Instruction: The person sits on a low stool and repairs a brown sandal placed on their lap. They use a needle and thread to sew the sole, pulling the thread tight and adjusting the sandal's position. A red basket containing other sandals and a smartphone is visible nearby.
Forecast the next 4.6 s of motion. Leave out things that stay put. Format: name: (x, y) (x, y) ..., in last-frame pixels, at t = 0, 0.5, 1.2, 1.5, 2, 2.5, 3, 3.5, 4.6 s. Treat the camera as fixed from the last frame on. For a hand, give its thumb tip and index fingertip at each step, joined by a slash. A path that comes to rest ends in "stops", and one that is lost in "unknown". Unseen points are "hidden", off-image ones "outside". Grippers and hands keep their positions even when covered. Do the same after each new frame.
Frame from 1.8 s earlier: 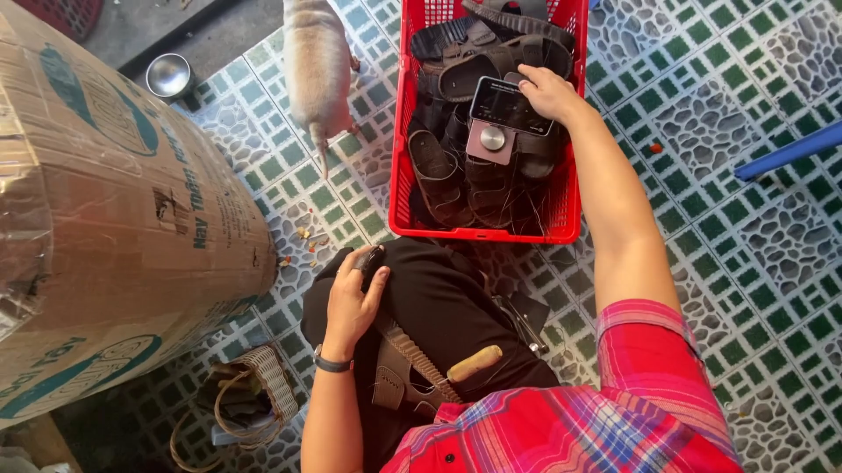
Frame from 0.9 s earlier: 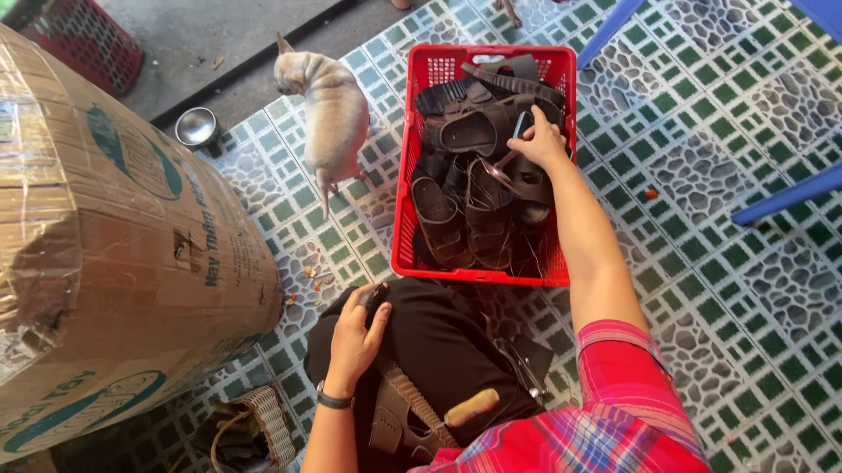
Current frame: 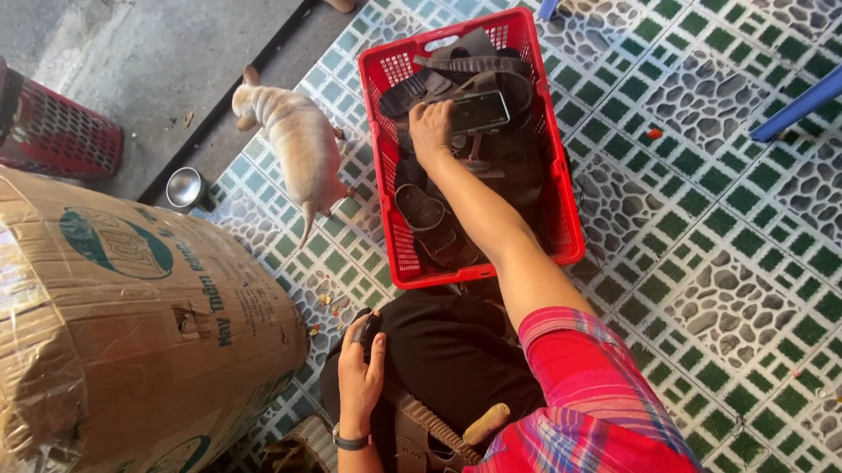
blue smartphone: (474, 112) (484, 113) (487, 112) (495, 108) (477, 114) (467, 113) (460, 115) (475, 143) (475, 147)
pink metal phone stand: (479, 160) (480, 144) (476, 155) (474, 159) (472, 165) (469, 165) (464, 169) (473, 180) (466, 183)
left hand: (380, 337)/(372, 363) (378, 342)/(377, 358) (376, 341)/(377, 333) (376, 340)/(375, 353) (375, 341)/(376, 325) (375, 337)/(376, 322) (374, 334)/(370, 354) (373, 339)/(373, 341) (369, 339)/(368, 345)
right hand: (425, 122)/(425, 103) (447, 128)/(448, 94) (440, 134)/(439, 94) (434, 116)/(437, 88) (522, 108)/(516, 112) (503, 122)/(497, 127) (495, 129)/(496, 129) (514, 148)/(513, 146) (504, 165)/(507, 163)

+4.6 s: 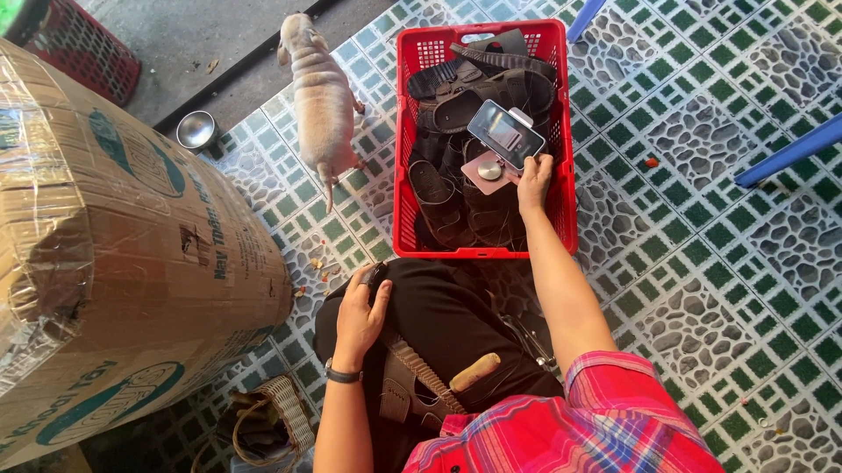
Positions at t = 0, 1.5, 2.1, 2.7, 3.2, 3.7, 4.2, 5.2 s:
pink metal phone stand: (489, 168) (501, 181) stops
left hand: (387, 284)/(381, 293) (418, 291)/(395, 312) (414, 285)/(393, 307) (415, 286)/(393, 307) (418, 288)/(393, 310) (421, 293)/(409, 290) (408, 307)/(389, 322) (401, 311)/(389, 317)
right hand: (529, 156)/(532, 156) (540, 103)/(543, 126) (534, 107)/(530, 119) (537, 121)/(522, 123) (529, 117)/(515, 117) (546, 233)/(533, 233) (478, 282)/(480, 285) (474, 286)/(483, 286)

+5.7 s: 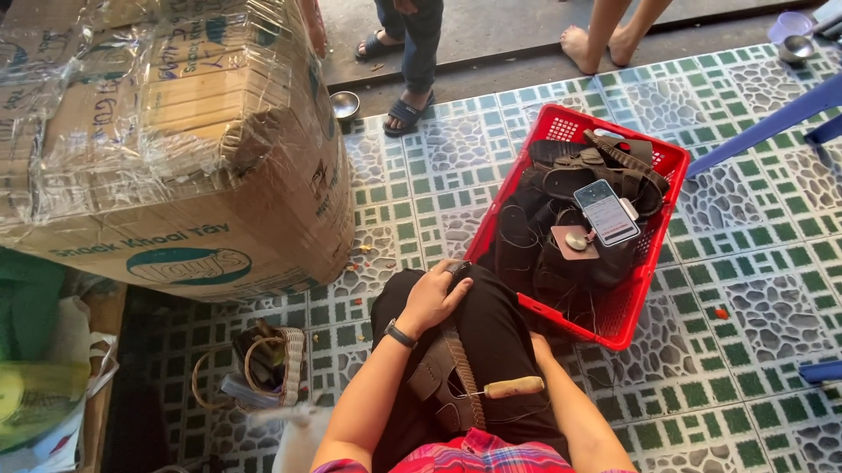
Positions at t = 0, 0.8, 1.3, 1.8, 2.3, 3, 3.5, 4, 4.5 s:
red plastic basket of sandals: (581, 223) (581, 223) (581, 223) (581, 223) (581, 223) (581, 223) (581, 223) (574, 216) (595, 237)
left hand: (471, 284)/(458, 284) (476, 281)/(454, 290) (474, 283)/(450, 292) (473, 283)/(450, 291) (475, 284)/(454, 291) (466, 286)/(448, 299) (472, 286)/(457, 289) (471, 283)/(450, 289) (473, 287)/(459, 278)
right hand: (514, 328)/(520, 331) (513, 326)/(520, 331) (511, 326)/(521, 331) (514, 327)/(517, 334) (510, 328)/(516, 335) (529, 309)/(534, 313) (521, 312)/(531, 311) (566, 310)/(549, 314) (630, 345)/(617, 350)

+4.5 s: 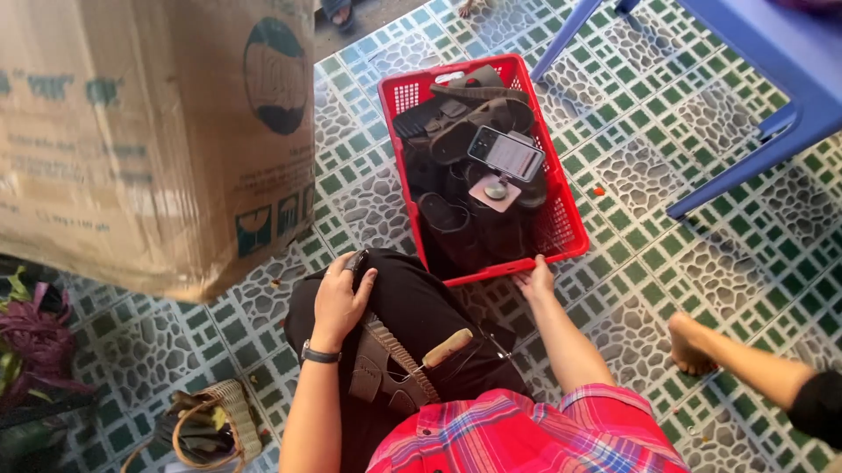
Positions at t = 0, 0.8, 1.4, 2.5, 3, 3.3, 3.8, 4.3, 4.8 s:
blue smartphone: (507, 154) (507, 154) (507, 154) (507, 154) (617, 131) (613, 133) (612, 119) (628, 216) (569, 319)
red plastic basket of sandals: (479, 168) (483, 189) (501, 211) stops
left hand: (375, 271)/(360, 267) (353, 276)/(340, 271) (355, 282)/(350, 262) (557, 182)/(562, 153) (551, 176)/(561, 139) (550, 167)/(559, 139) (545, 168)/(555, 137) (545, 151)/(544, 135) (471, 320)/(457, 299)
right hand: (541, 252)/(533, 260) (571, 263)/(564, 271) (645, 220)/(663, 217) (606, 165)/(618, 167) (593, 144)/(627, 147) (587, 155)/(614, 149) (612, 131)/(612, 134) (628, 267)/(584, 247) (581, 355)/(537, 331)

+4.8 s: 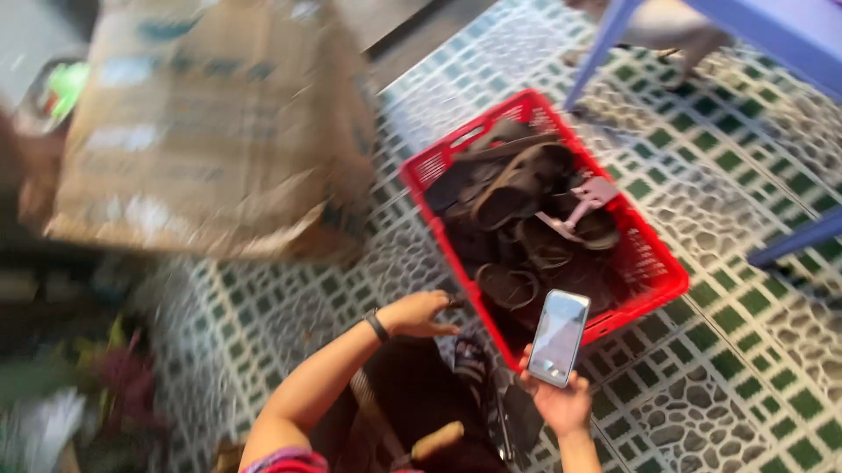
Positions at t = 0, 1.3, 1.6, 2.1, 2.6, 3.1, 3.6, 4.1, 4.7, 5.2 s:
blue smartphone: (558, 338) (482, 300) stops
red plastic basket of sandals: (542, 230) (542, 230) (542, 230) (542, 230) (542, 230) (542, 230) (542, 230) (542, 230) (536, 265) (504, 245)
brown strap sandal with a wooden-handled awl: (375, 423) (403, 333) (538, 320) (571, 307) (549, 307) (534, 330) (534, 330) (534, 330) (579, 366) (515, 334)
left hand: (459, 334)/(452, 313) (381, 394)/(367, 354) (537, 359)/(519, 334) (278, 409)/(254, 377) (278, 410)/(277, 392) (275, 412)/(271, 401) (267, 416)/(265, 411) (371, 319)/(361, 305) (461, 286)/(450, 278) (430, 302)/(427, 291)
right hand: (572, 375)/(534, 347) (475, 444)/(449, 394) (537, 380)/(538, 374) (570, 362)/(568, 358) (546, 351)/(563, 326) (393, 355)/(400, 315) (412, 358)/(413, 331) (626, 375)/(650, 377) (633, 406)/(637, 401) (600, 358)/(610, 352)

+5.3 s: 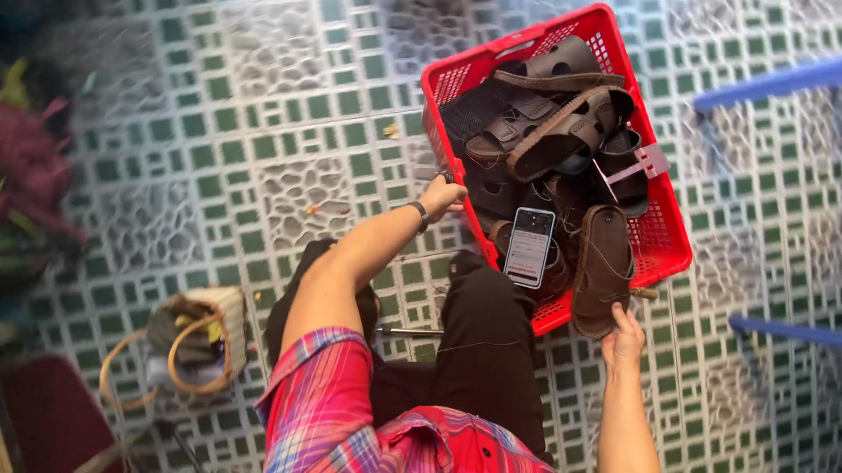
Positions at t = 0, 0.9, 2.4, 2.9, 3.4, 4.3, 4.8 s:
red plastic basket of sandals: (556, 166) (146, 175) hidden hidden (220, 150) (172, 203) (172, 203)
brown strap sandal with a wooden-handled awl: (603, 269) (251, 152) hidden hidden (222, 175) (344, 215) (431, 277)
dark brown slide sandal: hidden (621, 223) (621, 223) (614, 191) (571, 163) (471, 185) (368, 208)
left hand: (466, 197)/(459, 183) (202, 280)/(195, 290) unknown
right hand: (618, 301)/(623, 297) (305, 163)/(318, 144) (514, 192)/(517, 186) (594, 176)/(601, 173) (551, 182)/(552, 175) (441, 264)/(434, 249) (438, 322)/(436, 311)

